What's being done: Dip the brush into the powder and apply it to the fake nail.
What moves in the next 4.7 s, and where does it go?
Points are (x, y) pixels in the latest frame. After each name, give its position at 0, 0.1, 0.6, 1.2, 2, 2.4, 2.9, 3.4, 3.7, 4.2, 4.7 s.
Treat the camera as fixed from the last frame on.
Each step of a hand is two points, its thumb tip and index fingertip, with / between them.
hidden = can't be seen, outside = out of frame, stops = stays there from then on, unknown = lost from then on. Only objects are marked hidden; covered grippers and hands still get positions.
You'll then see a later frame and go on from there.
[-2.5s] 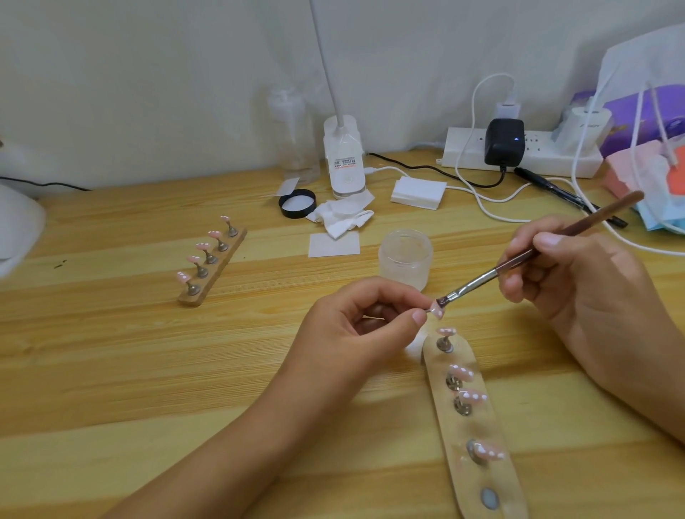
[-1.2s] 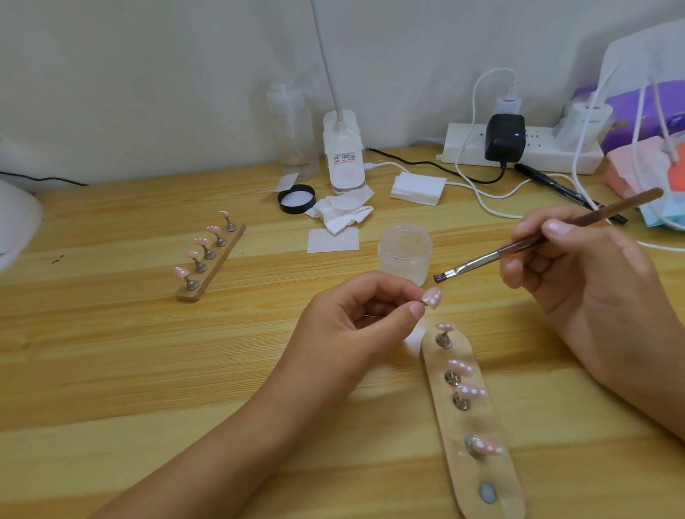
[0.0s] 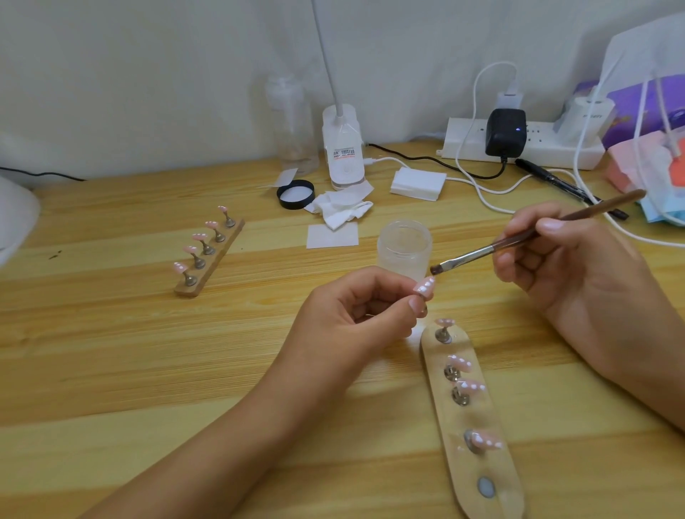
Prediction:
brown-handled nail brush: (537, 232) (541, 232) (537, 234) (533, 237) (553, 243) (502, 255) (501, 261) (512, 257) (613, 188) (578, 214) (550, 234)
large pink dotted fake nail on peg: (425, 287) (424, 286) (422, 286) (424, 288) (417, 280) (481, 370) (524, 518) (496, 495) stops
pink dotted fake nail on peg: (445, 324) (445, 324) (445, 324) (445, 324) (445, 324) (445, 324) (445, 324) (445, 324) (445, 324) (407, 272) (434, 294)
left hand: (424, 303)/(434, 299) (424, 303)/(434, 299) (421, 305)/(433, 302) (421, 304)/(436, 297) (421, 295)/(424, 293) (483, 386)/(480, 377) (526, 512)/(506, 497) (459, 440)/(437, 440) (450, 338)/(446, 313) (424, 282)/(421, 286) (432, 312)/(431, 306)
right hand: (534, 228)/(515, 236) (536, 229)/(519, 235) (532, 232)/(514, 239) (527, 235)/(512, 245) (523, 240)/(509, 220) (504, 277)/(480, 246) (498, 278)/(477, 249) (508, 269)/(485, 245) (604, 189)/(579, 180) (571, 212)/(556, 207) (549, 235)/(528, 231)

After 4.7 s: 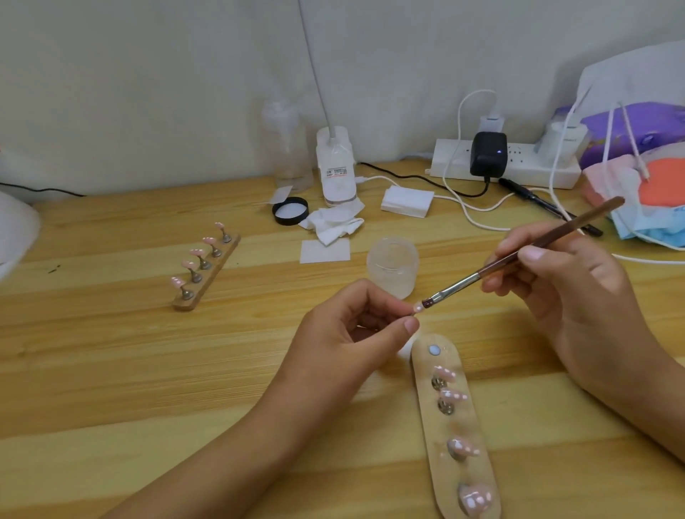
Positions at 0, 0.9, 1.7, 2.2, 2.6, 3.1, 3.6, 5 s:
brown-handled nail brush: (522, 253) (522, 249) (510, 248) (507, 250) (524, 235) (518, 241) (520, 238) (524, 255)
pink dotted fake nail on peg: (418, 308) (422, 315) (427, 321) (423, 319) (420, 315) (439, 338) stops
pink dotted fake nail on peg: (443, 375) (443, 375) (443, 375) (443, 375) (443, 375) (443, 375) (444, 374) (419, 314)
left hand: (417, 325)/(415, 320) (420, 329)/(418, 328) (423, 335)/(418, 332) (420, 334)/(416, 332) (427, 336)/(421, 328) (442, 350)/(448, 342) (447, 388)/(452, 375) (419, 330)/(419, 330)
right hand: (522, 253)/(503, 250) (514, 236)/(507, 247) (516, 233)/(491, 244) (512, 238)/(490, 245) (524, 225)/(504, 233) (516, 228)/(496, 237) (518, 227)/(499, 234) (516, 257)/(497, 255)

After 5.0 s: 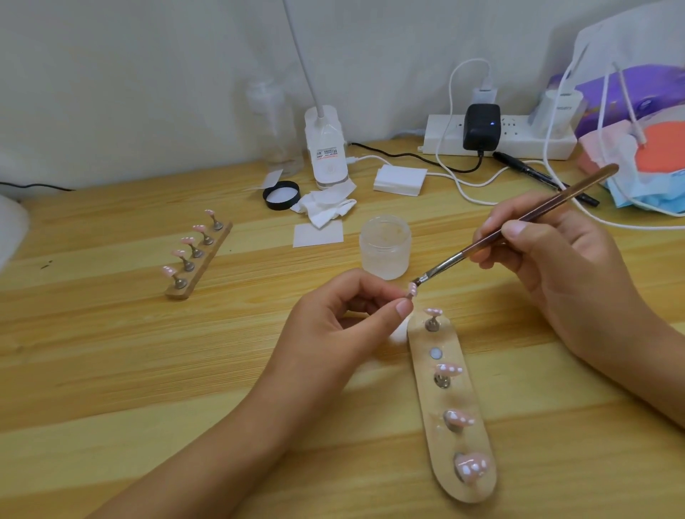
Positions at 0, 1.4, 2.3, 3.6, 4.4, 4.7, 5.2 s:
brown-handled nail brush: (516, 225) (498, 229) (517, 215) (543, 195) (540, 197) (530, 222) (492, 249)
small frosted jar: (384, 247) (384, 247) (384, 247) (384, 247) (384, 247) (384, 247) (411, 249)
pink dotted fake nail on peg: (412, 290) (414, 295) (410, 291) (440, 339) stops
pink dotted fake nail on peg: (448, 370) (448, 370) (448, 370) (448, 370) (394, 268) (353, 241) (378, 257)
left hand: (413, 305)/(413, 305) (413, 311)/(416, 301) (412, 311)/(409, 310) (443, 357)/(432, 347) (403, 296)/(409, 282) (369, 254)/(376, 247) (386, 271)/(398, 267)
right hand: (509, 227)/(488, 226) (498, 223)/(492, 227) (510, 213)/(505, 212) (512, 205)/(509, 192) (530, 201)/(498, 197) (496, 230)/(475, 220) (466, 255)/(436, 257)

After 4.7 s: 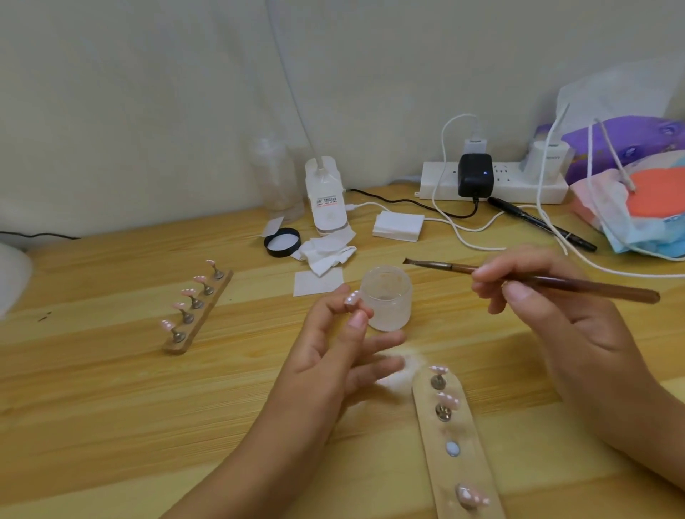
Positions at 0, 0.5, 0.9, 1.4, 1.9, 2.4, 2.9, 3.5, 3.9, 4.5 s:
brown-handled nail brush: (531, 279) (495, 306) (543, 283) (534, 259) (524, 286) (525, 295) (518, 291) (530, 282) (530, 292) (519, 297)
small frosted jar: (385, 299) (412, 304) (393, 296) (385, 299) stops
pink dotted fake nail on peg: (353, 300) (379, 316) (361, 303) (369, 307) (408, 335) (412, 348) (417, 350) (410, 338) (403, 336) (404, 341)
left hand: (370, 314)/(377, 304) (388, 330)/(400, 326) (371, 319)/(385, 312) (392, 319)/(384, 323) (410, 357)/(412, 351) (409, 362)/(409, 363) (414, 365)/(419, 361) (419, 361)/(414, 362) (408, 360)/(408, 360) (410, 358)/(409, 357)
right hand: (497, 285)/(475, 276) (468, 312)/(438, 313) (513, 292)/(493, 303) (535, 262)/(494, 260) (529, 288)/(499, 287) (519, 301)/(496, 304) (514, 287)/(502, 297) (525, 283)/(510, 287) (517, 296)/(492, 297) (518, 302)/(495, 306)

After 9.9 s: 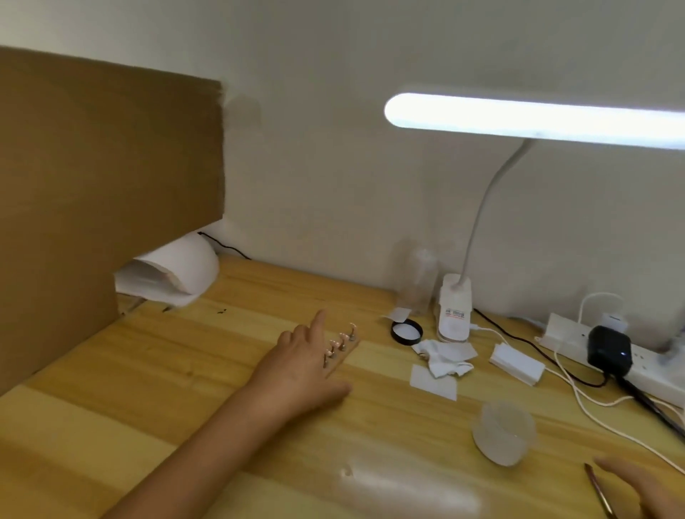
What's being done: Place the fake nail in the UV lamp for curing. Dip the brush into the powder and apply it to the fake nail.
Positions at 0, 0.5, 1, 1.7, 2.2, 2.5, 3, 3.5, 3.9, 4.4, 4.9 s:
small frosted jar: (503, 432) (503, 432) (503, 432) (503, 432) (503, 432) (503, 432) (535, 448) (535, 449) (538, 449) (522, 441) (522, 441)
narrow brown nail stand: (334, 360) (481, 509) outside outside stops
pink dotted fake nail on peg: (353, 326) (526, 454) outside (528, 518) (501, 433) (483, 421) (503, 449) (508, 455) (506, 451) (495, 443) (530, 482)
left hand: (352, 378)/(322, 298) outside/(506, 404) outside outside/(534, 516) (505, 461)/(502, 450) (485, 437)/(496, 442) (501, 460)/(507, 467) (504, 465)/(508, 470) (503, 462)/(507, 469) (491, 458)/(494, 461) (528, 502)/(533, 493)

